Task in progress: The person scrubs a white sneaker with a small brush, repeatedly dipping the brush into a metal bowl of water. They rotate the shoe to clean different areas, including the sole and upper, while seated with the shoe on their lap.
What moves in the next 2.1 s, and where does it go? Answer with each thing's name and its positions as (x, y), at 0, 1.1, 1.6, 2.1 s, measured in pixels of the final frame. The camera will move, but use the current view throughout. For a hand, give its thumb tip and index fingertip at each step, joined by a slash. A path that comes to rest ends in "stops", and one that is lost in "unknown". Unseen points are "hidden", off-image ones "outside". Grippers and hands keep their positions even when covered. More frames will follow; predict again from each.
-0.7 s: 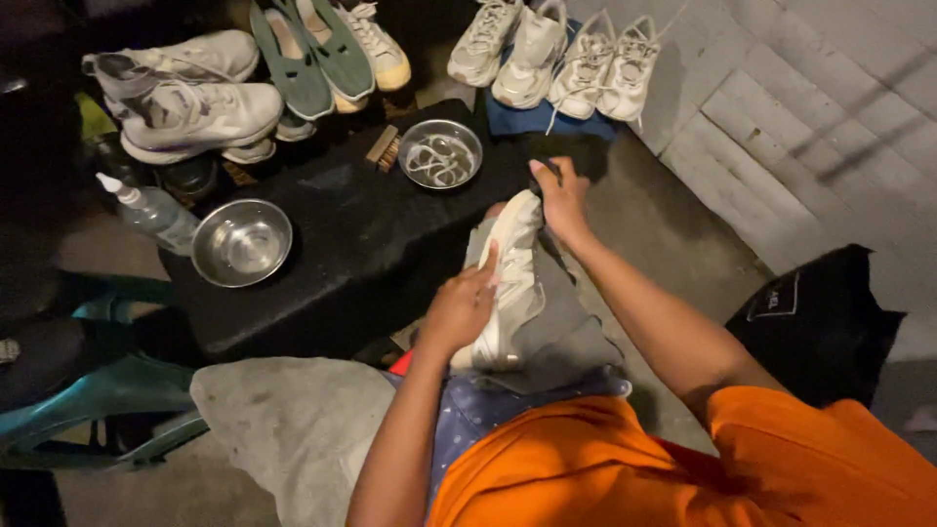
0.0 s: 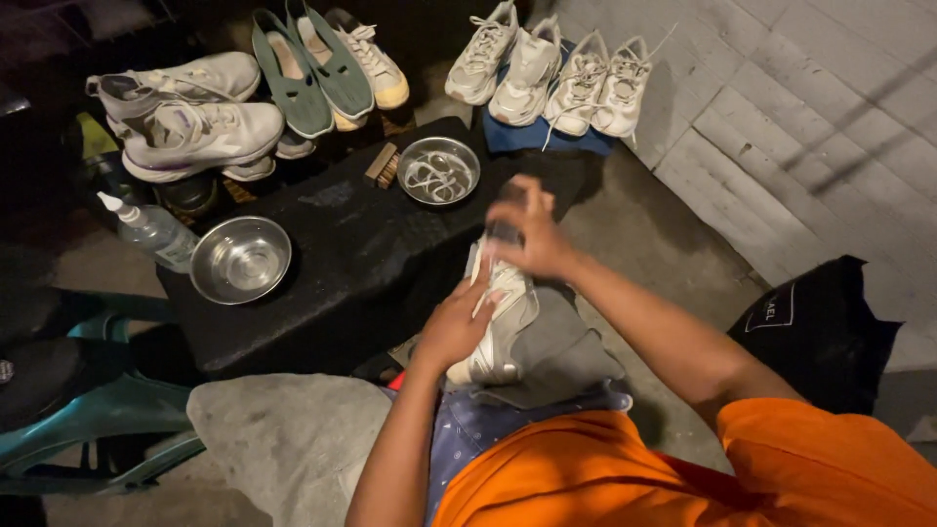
small dark scrub brush: (507, 215) (521, 195) (526, 183) (521, 202)
left hand: (495, 299)/(493, 264) (504, 297)/(497, 269) (498, 296)/(493, 276) (500, 300)/(493, 283)
right hand: (487, 241)/(493, 210) (502, 206)/(515, 194) (498, 203)/(519, 179) (498, 221)/(523, 193)

